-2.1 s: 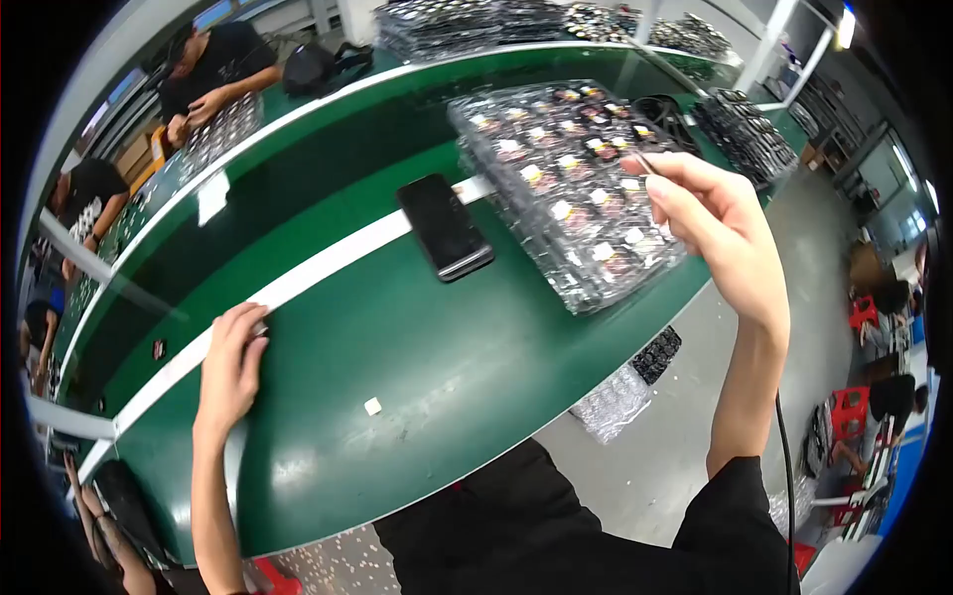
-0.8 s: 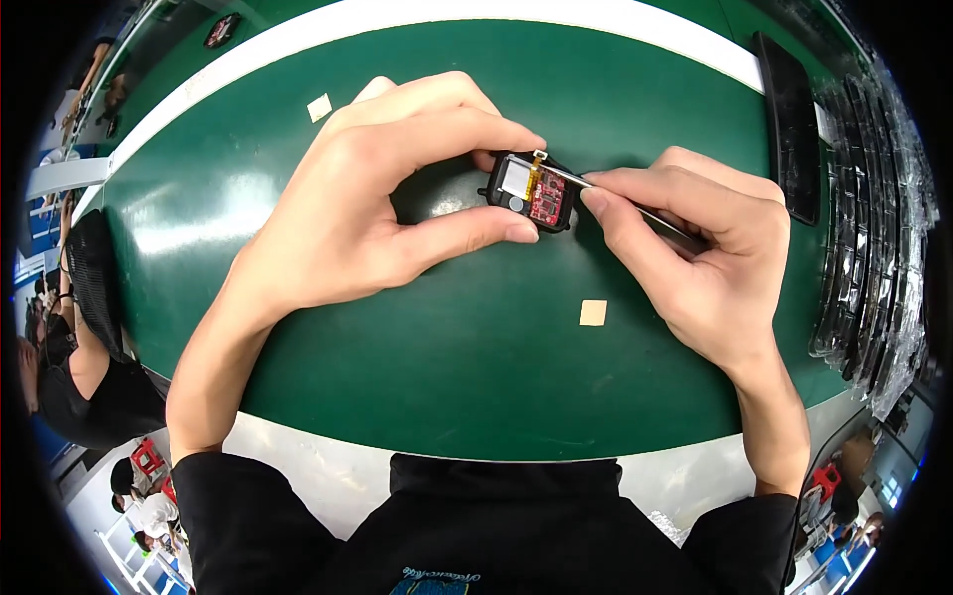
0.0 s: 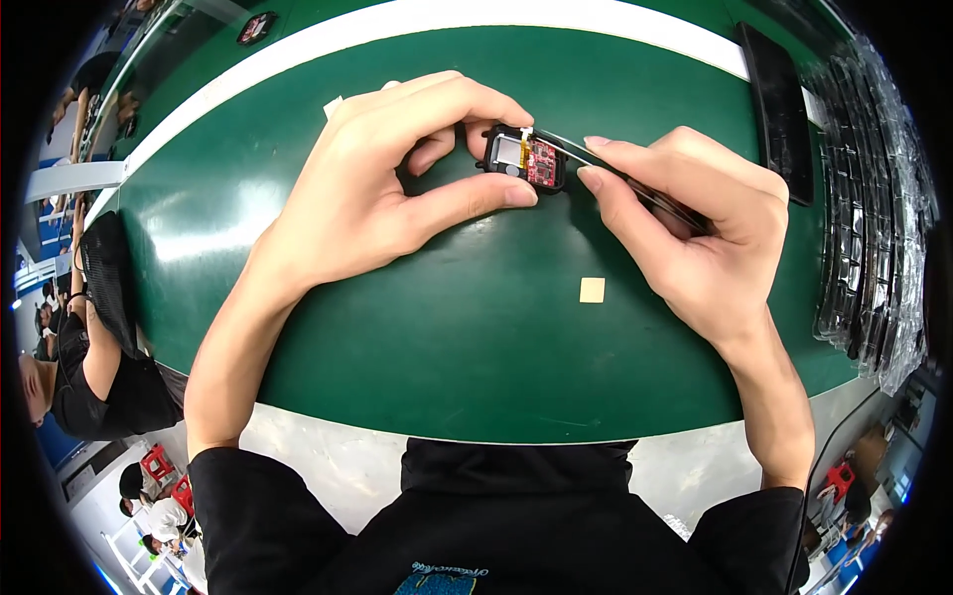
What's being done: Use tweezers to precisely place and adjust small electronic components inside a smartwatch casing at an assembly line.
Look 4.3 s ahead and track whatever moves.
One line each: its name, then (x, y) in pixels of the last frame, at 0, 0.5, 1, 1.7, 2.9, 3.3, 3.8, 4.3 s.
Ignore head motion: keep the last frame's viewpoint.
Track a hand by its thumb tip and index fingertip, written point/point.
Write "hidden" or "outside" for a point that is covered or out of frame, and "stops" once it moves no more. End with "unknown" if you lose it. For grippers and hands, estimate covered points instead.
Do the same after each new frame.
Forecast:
metal tweezers: (618, 177) (605, 182) (606, 188) (602, 195) (575, 202) hidden hidden (690, 165)
black smartwatch casing with red circuit board: (524, 158) (521, 169) (515, 179) (514, 188) (542, 220) hidden hidden hidden
black smartwatch casing with red circuit board: (256, 27) (256, 27) (256, 27) (256, 27) (256, 27) (256, 27) outside (548, 165)
left hand: (496, 199)/(523, 121) (486, 202)/(523, 133) (474, 218)/(523, 147) (485, 220)/(522, 165) (461, 197)/(495, 117) (375, 52)/(370, 7) (396, 16)/outside (521, 224)/(555, 105)
right hand: (602, 181)/(592, 147) (595, 177)/(578, 148) (592, 187)/(580, 164) (589, 199)/(576, 177) (572, 238)/(592, 160) unknown

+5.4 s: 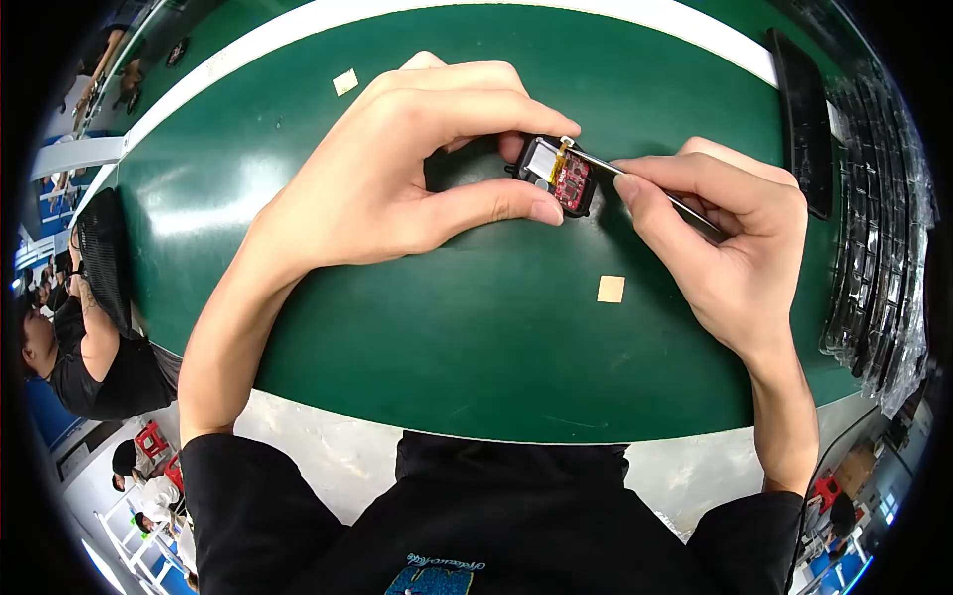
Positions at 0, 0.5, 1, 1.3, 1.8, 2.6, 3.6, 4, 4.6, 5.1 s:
left hand: (524, 221)/(574, 137) (528, 220)/(562, 134) (516, 231)/(562, 146) (516, 237)/(560, 154) (529, 238)/(570, 164) (518, 227)/(561, 157) (508, 217)/(556, 156) (501, 213)/(549, 149) (511, 218)/(557, 156) (509, 222)/(552, 148)
right hand: (630, 188)/(621, 169) (644, 190)/(634, 155) (635, 195)/(622, 168) (633, 202)/(621, 178) stops

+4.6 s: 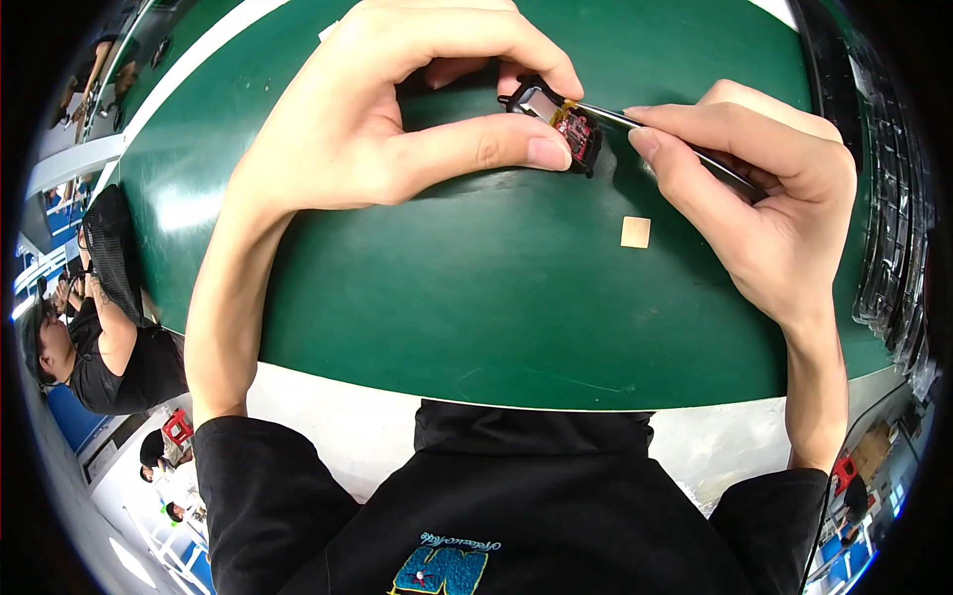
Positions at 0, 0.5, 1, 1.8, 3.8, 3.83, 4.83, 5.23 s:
metal tweezers: (666, 143) (666, 144) (663, 151) (693, 83) (906, 232) (871, 195) (653, 105) (646, 103)
black smartwatch casing with red circuit board: (159, 29) (159, 29) (159, 29) (159, 29) (159, 29) (159, 29) (547, 97) (538, 93)
left hand: (516, 161)/(562, 91) (515, 166)/(557, 84) (526, 184)/(563, 86) (543, 182)/(584, 94) (530, 152)/(564, 0) (530, 158)/outside (515, 150)/(562, 61) (502, 151)/(550, 51)
right hand: (655, 143)/(638, 119) (651, 139)/(632, 115) (658, 150)/(634, 122) (683, 100)/(667, 69) (921, 270)/(915, 194) (859, 206)/(843, 122) (646, 108)/(621, 86) (636, 105)/(616, 82)

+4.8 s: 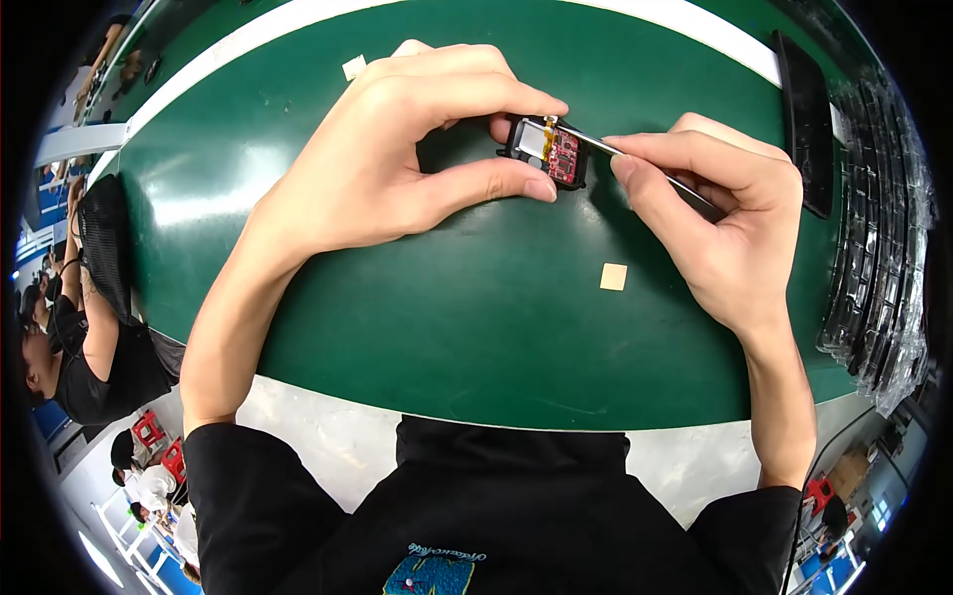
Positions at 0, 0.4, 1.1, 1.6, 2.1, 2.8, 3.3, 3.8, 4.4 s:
metal tweezers: (637, 162) (631, 160) (630, 164) (632, 171) (627, 176) (659, 134) (626, 190) (901, 360) hidden
black smartwatch casing with red circuit board: (546, 152) (538, 146) (538, 147) (530, 155) (530, 163) (536, 161) (574, 186) (892, 331) hidden
left hand: (512, 194)/(562, 118) (501, 194)/(553, 108) (494, 182)/(534, 112) (490, 189)/(541, 123) (502, 200)/(540, 138) (510, 210)/(556, 128) (513, 199)/(548, 116) unknown
right hand: (630, 164)/(611, 144) (622, 161)/(607, 140) (620, 168)/(604, 133) (619, 173)/(603, 147) (610, 181)/(597, 154) (640, 141)/(637, 114) (580, 225)/(598, 164) (867, 342)/(911, 311) unknown

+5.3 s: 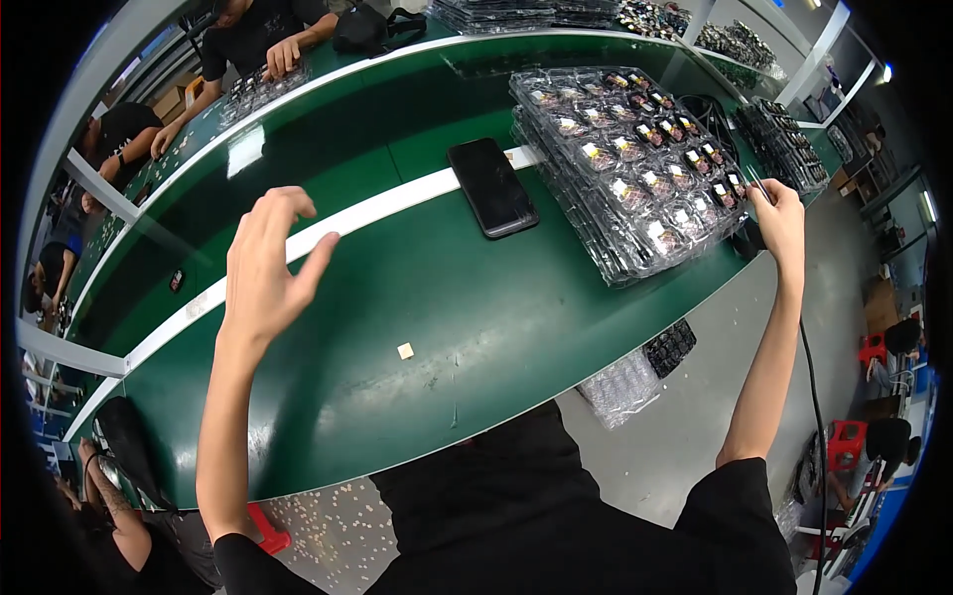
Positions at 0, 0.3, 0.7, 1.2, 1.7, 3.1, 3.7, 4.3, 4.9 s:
metal tweezers: (761, 187) (759, 189) (787, 192) (464, 225) (387, 273) (394, 302) (388, 304) (391, 309) (391, 312)
black smartwatch casing with red circuit board: (250, 226) (250, 226) (250, 226) (328, 213) (354, 304) (372, 318) (371, 327) stops
left hand: (323, 238)/(303, 212) (268, 239)/(247, 217) (297, 221)/(277, 196) (326, 228)/(319, 191) (355, 335)/(335, 280) (349, 344)/(345, 300) (342, 352)/(344, 308) (347, 351)/(348, 310) (349, 352)/(348, 315)
right hand: (753, 188)/(757, 190) (754, 190)/(757, 200) (772, 179)/(776, 175) (470, 239)/(457, 226) (382, 285)/(376, 278) (396, 305)/(373, 294) (388, 309)/(371, 301) (389, 314)/(374, 308) (391, 316)/(373, 310)

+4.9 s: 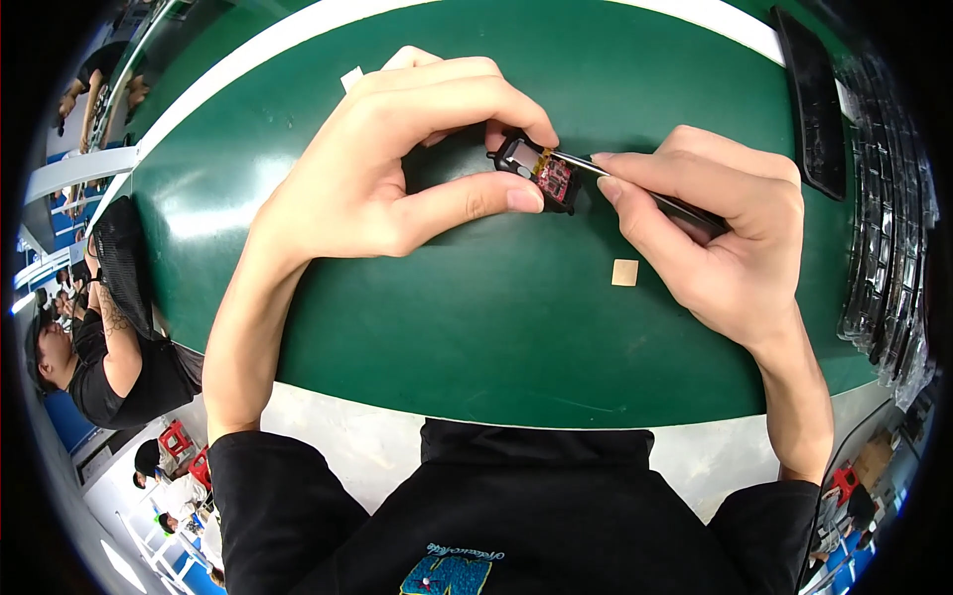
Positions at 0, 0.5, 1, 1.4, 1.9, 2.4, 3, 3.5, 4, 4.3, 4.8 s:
metal tweezers: (633, 186) (641, 204) (611, 196) (647, 139) (596, 165) hidden hidden hidden (678, 162) (665, 172) hidden
black smartwatch casing with red circuit board: (538, 173) (538, 171) (534, 165) (540, 159) (549, 160) (924, 339) hidden hidden hidden hidden hidden
black smartwatch casing with red circuit board: outside outside outside outside outside outside outside (562, 130) (574, 160) (578, 158) (570, 153)
left hand: (511, 210)/(541, 143) (514, 211)/(547, 149) (513, 207)/(540, 141) (528, 210)/(552, 126) (529, 212)/(552, 104) outside outside (575, 190)/(583, 100) (553, 204)/(588, 126) (547, 207)/(580, 122) (532, 204)/(578, 116)
right hand: (624, 189)/(602, 163) (635, 199)/(621, 183) (615, 195)/(605, 190) (642, 157)/(639, 128) (567, 205)/(572, 133) unknown

